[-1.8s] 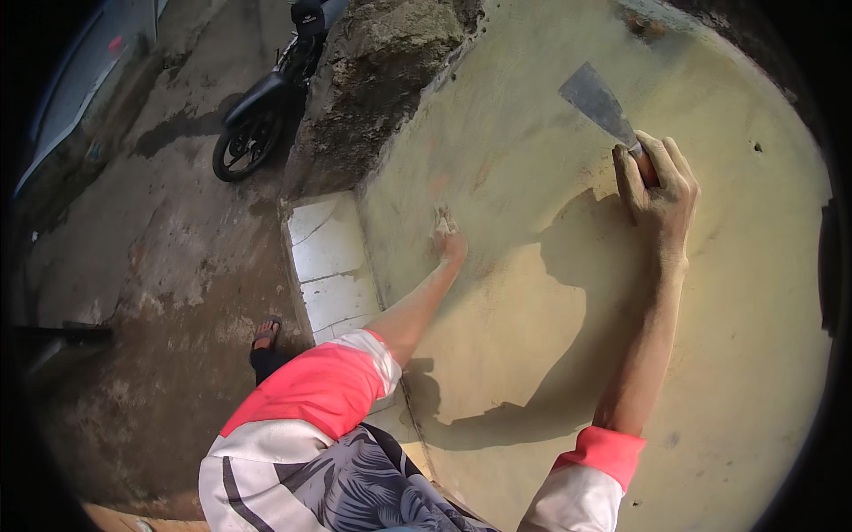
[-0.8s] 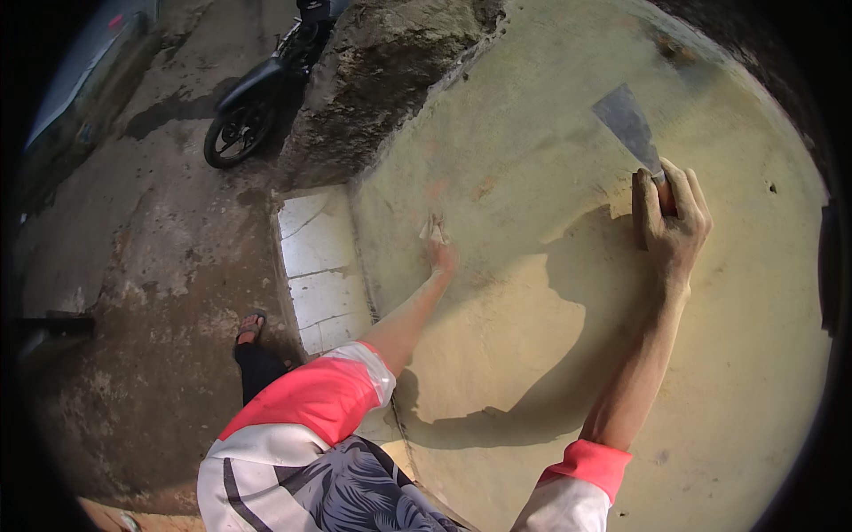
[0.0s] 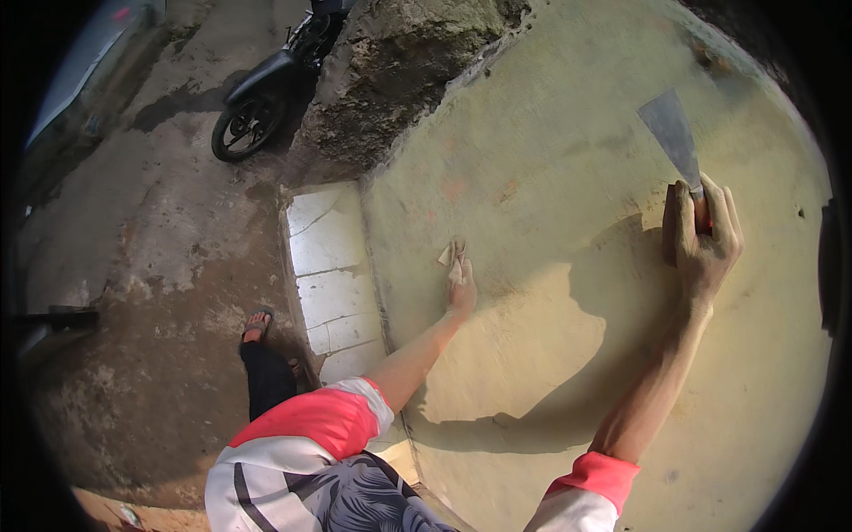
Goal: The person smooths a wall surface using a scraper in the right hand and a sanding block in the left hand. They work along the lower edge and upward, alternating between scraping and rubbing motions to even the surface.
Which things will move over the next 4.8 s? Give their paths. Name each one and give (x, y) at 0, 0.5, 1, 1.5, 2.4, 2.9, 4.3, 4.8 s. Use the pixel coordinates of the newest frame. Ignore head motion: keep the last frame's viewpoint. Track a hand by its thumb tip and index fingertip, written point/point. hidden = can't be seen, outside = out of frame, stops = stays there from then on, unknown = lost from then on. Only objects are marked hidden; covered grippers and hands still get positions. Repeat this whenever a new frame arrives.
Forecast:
metal scraper with orange handle: (680, 153) (667, 115) (479, 176) (449, 176) (483, 180) (479, 163) (471, 156) (471, 152)
dusty folded sandpaper: (453, 254) (429, 219) (426, 173) (410, 149) (401, 185) (428, 144) (423, 140) (418, 154)
reddish-brown sandpaper sheet: (670, 223) (664, 194) hidden hidden hidden hidden hidden hidden
left hand: (450, 227)/(440, 221) (437, 213)/(421, 202) (436, 169)/(426, 160) (418, 160)/(414, 150) (399, 194)/(406, 176) (428, 163)/(433, 142) (422, 155)/(428, 137) (417, 166)/(423, 149)
right hand: (683, 181)/(696, 167) (673, 153)/(681, 135) (500, 193)/(504, 179) (468, 193)/(471, 179) (487, 194)/(490, 183) (485, 183)/(485, 174) (478, 177)/(476, 172) (476, 173)/(480, 169)

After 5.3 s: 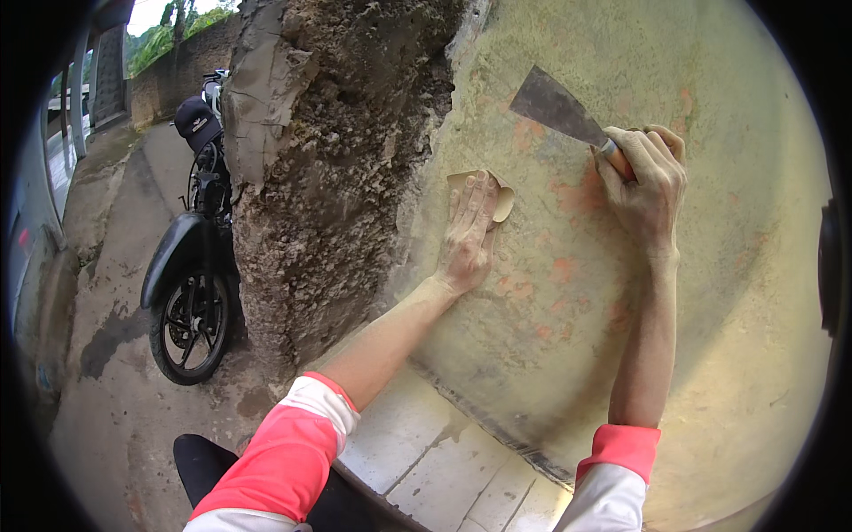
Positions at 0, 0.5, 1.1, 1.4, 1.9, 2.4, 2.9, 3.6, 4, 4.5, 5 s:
metal scraper with orange handle: (574, 120) (571, 118) (578, 114) (577, 114) (570, 137) (744, 149) (743, 152) (739, 150) (692, 161) (714, 196) (691, 169)
dusty folded sandpaper: (481, 196) (490, 235) (509, 277) (561, 149) (556, 162) (547, 278) (567, 313) (667, 242) (604, 300) (557, 310) (551, 343)
reddish-brown sandpaper sheet: hidden hidden hidden hidden hidden (720, 183) (715, 177) (716, 181) (710, 198) hidden hidden
left hand: (489, 220)/(493, 181) (495, 260)/(503, 221) (508, 304)/(525, 269) (571, 188)/(587, 137) (578, 189)/(584, 143) (547, 299)/(566, 266) (566, 334)/(590, 307) (661, 272)/(697, 243) (591, 324)/(626, 304) (551, 329)/(579, 304) (540, 358)/(570, 344)
right hand: (602, 147)/(608, 131) (606, 144)/(611, 130) (606, 142)/(614, 129) (609, 138)/(611, 134) (613, 141)/(615, 140) (743, 144)/(744, 125) (743, 133)/(741, 119) (744, 145)/(741, 127) (720, 178)/(720, 157) stops

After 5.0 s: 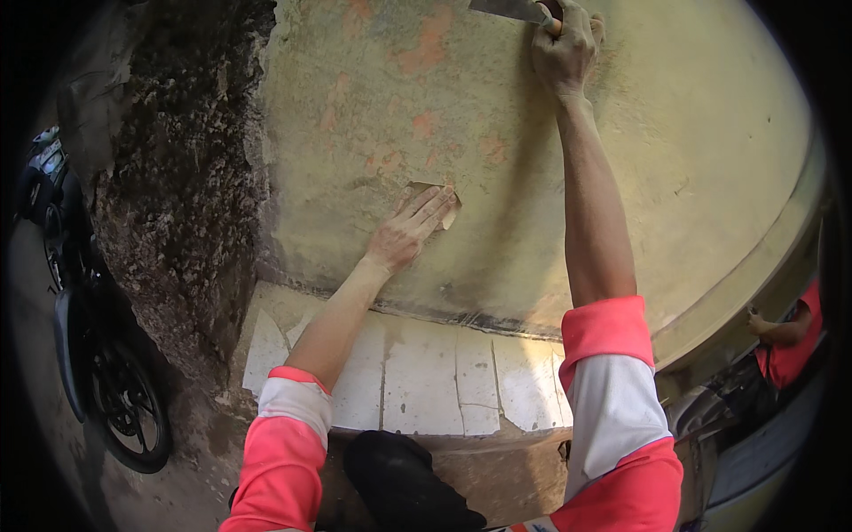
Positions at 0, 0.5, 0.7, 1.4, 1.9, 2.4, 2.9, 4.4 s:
dusty folded sandpaper: (433, 203) (441, 206) (469, 175) (404, 230) (389, 240) (310, 231) (271, 248) (271, 225)
left hand: (429, 222)/(452, 196) (443, 227)/(462, 200) (472, 200)/(488, 167) (412, 249)/(419, 219) (398, 253)/(398, 223) (329, 227)/(301, 215) (296, 238)/(275, 240) (294, 217)/(273, 208)

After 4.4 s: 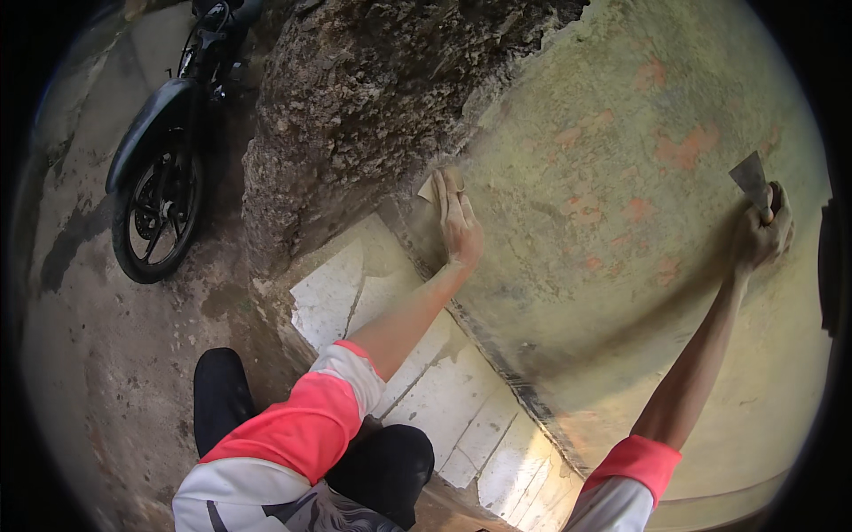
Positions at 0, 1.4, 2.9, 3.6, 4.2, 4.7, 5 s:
metal scraper with orange handle: (755, 185) (756, 206) (758, 202) (753, 202) (756, 207) (760, 199) (759, 199)
dusty folded sandpaper: (442, 186) (531, 217) (515, 261) (514, 248) (431, 223) (459, 272) (416, 230)
left hand: (467, 197)/(455, 175) (527, 238)/(547, 212) (508, 268)/(508, 237) (511, 265)/(515, 234) (460, 239)/(444, 214) (465, 283)/(454, 263) (434, 239)/(418, 230)
right hand: (767, 190)/(774, 185) (768, 204)/(775, 200) (769, 200)/(776, 197) (765, 200)/(771, 197) (766, 206)/(771, 201) stops

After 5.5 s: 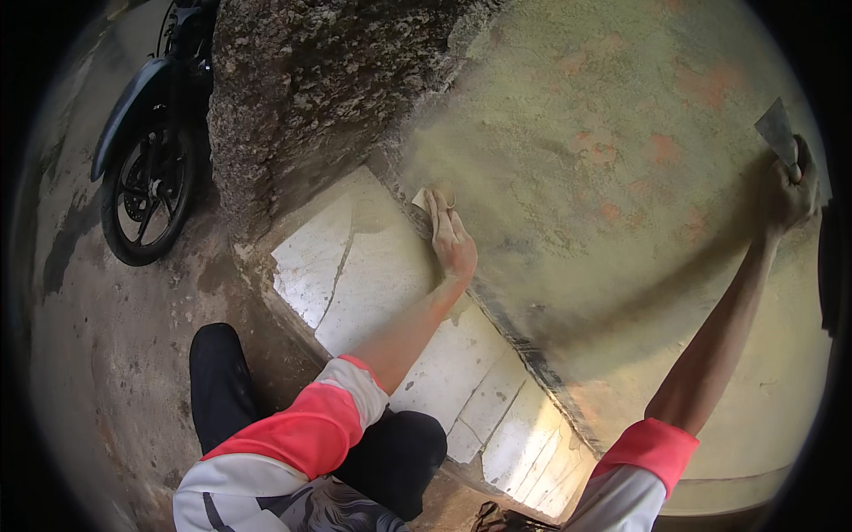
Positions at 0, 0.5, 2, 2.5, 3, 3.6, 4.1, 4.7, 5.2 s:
dusty folded sandpaper: (430, 202) (502, 226) (485, 278) (443, 232) (446, 231) (498, 272) (498, 266) (493, 270) (534, 299)
left hand: (454, 210)/(437, 188) (517, 250)/(511, 217) (491, 298)/(489, 270) (462, 236)/(458, 226) (462, 230)/(457, 221) (505, 269)/(498, 256) (510, 270)/(506, 260) (509, 279)/(506, 266) (542, 313)/(544, 306)

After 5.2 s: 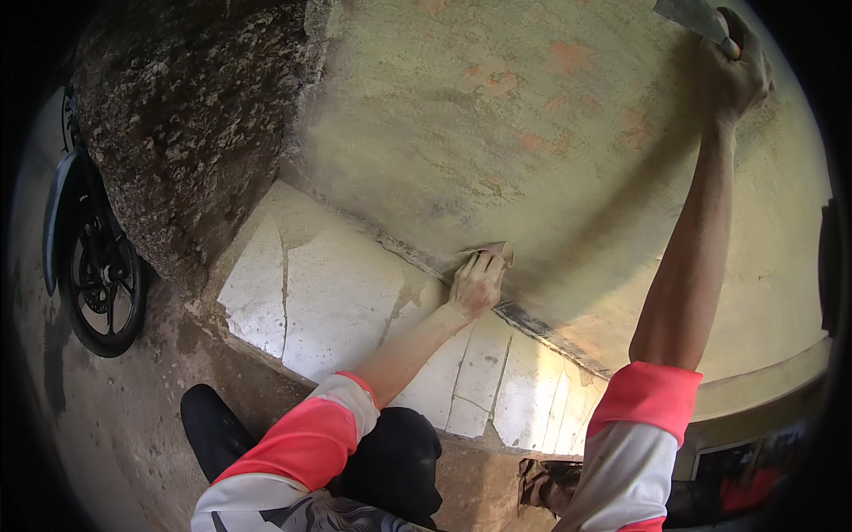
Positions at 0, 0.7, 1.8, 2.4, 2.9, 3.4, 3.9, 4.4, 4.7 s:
metal scraper with orange handle: (700, 19) hidden hidden hidden hidden hidden (418, 240) (361, 265) (345, 272)
dusty folded sandpaper: (489, 255) (457, 207) (474, 246) (502, 253) (456, 250) (360, 142) (325, 296) (332, 280) hidden
left hand: (502, 266)/(501, 258) (478, 226)/(475, 220) (481, 258)/(488, 253) (497, 269)/(510, 259) (453, 266)/(465, 257) (375, 163)/(373, 159) (316, 295)/(332, 248) (345, 272)/(357, 275) (354, 267)/(367, 275)

